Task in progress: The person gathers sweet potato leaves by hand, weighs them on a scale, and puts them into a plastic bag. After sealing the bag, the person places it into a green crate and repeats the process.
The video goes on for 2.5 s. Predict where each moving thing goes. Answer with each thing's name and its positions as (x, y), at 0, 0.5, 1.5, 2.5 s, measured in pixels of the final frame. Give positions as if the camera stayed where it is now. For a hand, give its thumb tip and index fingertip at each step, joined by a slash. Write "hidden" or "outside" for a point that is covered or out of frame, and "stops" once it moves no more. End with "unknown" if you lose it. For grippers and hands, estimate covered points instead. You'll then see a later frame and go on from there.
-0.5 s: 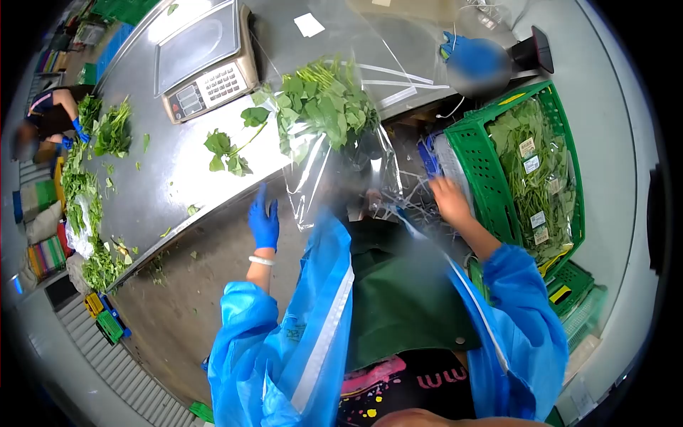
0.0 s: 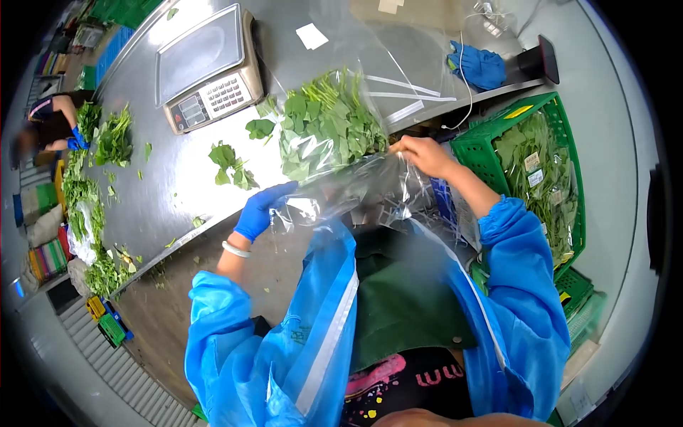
clear plastic bag of sweet potato leaves: (333, 133) (335, 137) (319, 125) (563, 158)
left hand: (282, 201)/(292, 185) (278, 168)/(293, 179) (277, 138)/(279, 115) (559, 168)/(574, 145)
right hand: (397, 156)/(395, 152) (400, 124)/(403, 129) (358, 135)/(338, 115) (575, 179)/(589, 183)

